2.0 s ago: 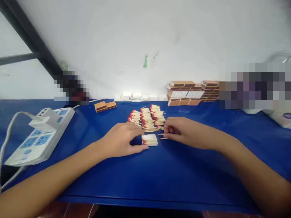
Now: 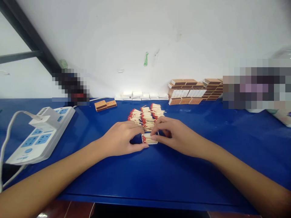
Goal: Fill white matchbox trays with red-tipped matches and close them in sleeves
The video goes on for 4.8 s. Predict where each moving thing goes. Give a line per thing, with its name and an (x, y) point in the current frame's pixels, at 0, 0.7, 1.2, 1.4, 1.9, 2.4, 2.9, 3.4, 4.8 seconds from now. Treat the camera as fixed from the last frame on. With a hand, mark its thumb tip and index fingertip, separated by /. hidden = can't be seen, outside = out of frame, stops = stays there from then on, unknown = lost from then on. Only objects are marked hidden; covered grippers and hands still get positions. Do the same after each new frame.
white matchbox tray: (150, 139) (150, 139) (149, 138) (149, 138) (150, 141) (150, 140) (149, 139) (150, 139) (151, 144)
red-tipped match: hidden (160, 138) (160, 135) (161, 131) (151, 138) hidden hidden hidden hidden
small bunch of red-tipped matches: hidden hidden hidden hidden hidden (161, 127) (163, 127) (153, 136) hidden
left hand: (148, 145)/(144, 137) (148, 146)/(144, 137) (148, 145)/(143, 137) (148, 145)/(144, 137) (148, 147)/(144, 138) (148, 146)/(143, 137) (148, 146)/(143, 137) (148, 145)/(143, 137) (150, 152)/(145, 141)
right hand: (154, 136)/(153, 138) (162, 139)/(160, 136) (162, 134)/(167, 137) (163, 128)/(168, 133) (153, 138)/(156, 140) (164, 128)/(168, 129) (167, 127)/(171, 130) (159, 134)/(162, 137) (153, 132)/(154, 133)

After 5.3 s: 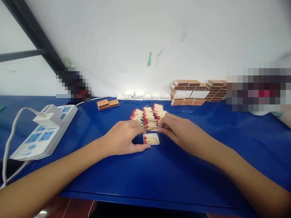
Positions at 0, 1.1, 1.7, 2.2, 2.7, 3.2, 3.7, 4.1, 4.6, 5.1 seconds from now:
white matchbox tray: (151, 139) (151, 139) (151, 138) (151, 139) (151, 143) (152, 143) (152, 143) (153, 143) (151, 140) (153, 147)
small bunch of red-tipped matches: hidden (163, 125) (153, 135) (152, 137) hidden hidden hidden hidden hidden hidden
small bunch of red-tipped matches: hidden hidden hidden hidden hidden hidden hidden hidden (160, 128) (152, 129)
left hand: (149, 146)/(145, 137) (149, 145)/(144, 136) (149, 145)/(144, 135) (150, 145)/(143, 138) (151, 150)/(145, 141) (151, 150)/(145, 140) (151, 150)/(145, 140) (151, 149)/(146, 139) (150, 147)/(145, 136) (150, 154)/(145, 143)
right hand: (159, 129)/(162, 132) (169, 124)/(171, 128) (159, 133)/(163, 136) (155, 136)/(157, 139) (152, 143)/(152, 145) (155, 140)/(158, 144) (154, 141)/(158, 144) (161, 129)/(163, 133) (163, 128)/(166, 132) (154, 131)/(157, 134)

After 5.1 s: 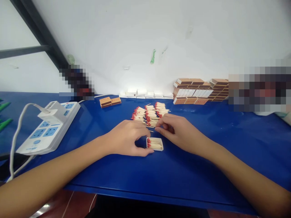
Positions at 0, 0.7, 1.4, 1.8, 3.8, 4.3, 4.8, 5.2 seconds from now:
white matchbox tray: (155, 144) (152, 137) (153, 137) (153, 137) (153, 139) (153, 138) (153, 138) (151, 121)
brown matchbox sleeve: hidden hidden hidden hidden (240, 85) (241, 86) (246, 85) (192, 87)
small bunch of red-tipped matches: (154, 127) (153, 135) hidden hidden hidden hidden hidden hidden
left hand: (152, 151)/(147, 140) (151, 143)/(144, 136) (151, 143)/(146, 134) (151, 143)/(145, 135) (151, 145)/(145, 136) (151, 145)/(145, 136) (151, 145)/(146, 135) (149, 128)/(140, 123)
right hand: (157, 129)/(160, 132) (159, 133)/(163, 136) (161, 128)/(162, 131) (159, 133)/(160, 136) (229, 83)/(244, 80) (229, 83)/(244, 82) (235, 84)/(244, 79) (203, 82)/(202, 90)

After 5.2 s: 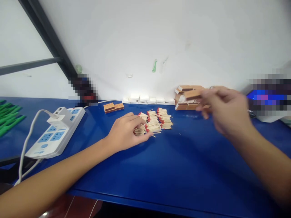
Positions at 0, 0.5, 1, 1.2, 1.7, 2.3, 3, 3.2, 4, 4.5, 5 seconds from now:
brown matchbox sleeve: (193, 94) (165, 115) (162, 118) (162, 119) (155, 124) (129, 103) (118, 105) stops
white matchbox tray: hidden hidden hidden hidden hidden hidden hidden (154, 98) (147, 102) (161, 147) (160, 147)
left hand: (152, 134)/(143, 128) (150, 130)/(144, 121) (150, 129)/(145, 120) (151, 129)/(146, 119) (155, 135)/(149, 118) (129, 109)/(126, 102) (119, 105)/(117, 100) (127, 108)/(127, 104) (139, 117)/(139, 113) (157, 154)/(153, 137) (157, 156)/(156, 140)
right hand: (202, 90)/(202, 97) (168, 114)/(169, 110) (166, 117)/(163, 113) (166, 117)/(162, 115) (163, 123)/(154, 115) (165, 124)/(160, 115) (169, 122)/(164, 123) (168, 120)/(168, 124) (150, 105)/(151, 107) (164, 133)/(166, 134) (166, 127)/(169, 127)

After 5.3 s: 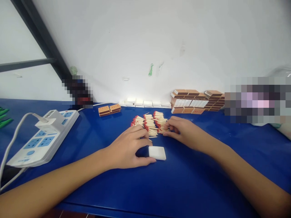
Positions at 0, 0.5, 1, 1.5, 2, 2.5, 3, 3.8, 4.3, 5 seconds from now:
white matchbox tray: (157, 153) (155, 149) (154, 148) (154, 148) (153, 145) (153, 145) (152, 145) (152, 149) stops
small bunch of red-tipped matches: hidden (163, 131) (162, 131) (163, 132) (165, 132) (154, 143) (153, 145) (152, 149) stops
red-tipped match: hidden hidden hidden hidden hidden hidden hidden (174, 139) (166, 137) hidden
left hand: (156, 161)/(153, 147) (154, 156)/(152, 143) (154, 156)/(151, 143) (153, 154)/(151, 142) (152, 152)/(149, 140) (153, 152)/(149, 141) (153, 152)/(149, 141) (153, 157)/(149, 143) stops
right hand: (164, 132)/(168, 133) (164, 131)/(171, 134) (164, 131)/(169, 134) (166, 131)/(170, 134) (167, 130)/(171, 134) (158, 142)/(161, 142) (160, 144)/(165, 148) (174, 135)/(176, 136) (168, 138)/(173, 142) (164, 134)/(172, 137)

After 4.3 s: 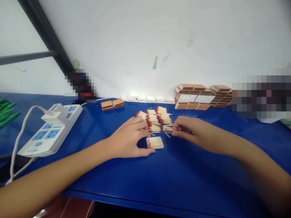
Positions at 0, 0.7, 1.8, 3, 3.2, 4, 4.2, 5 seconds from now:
small bunch of red-tipped matches: hidden (166, 128) (167, 130) (155, 140) (154, 140) stops
right hand: (172, 133)/(176, 137) (167, 129)/(175, 132) (170, 129)/(174, 134) (163, 139)/(166, 144) (162, 140)/(164, 143) (170, 129)/(176, 134) (171, 130)/(176, 134) (172, 127)/(176, 131)

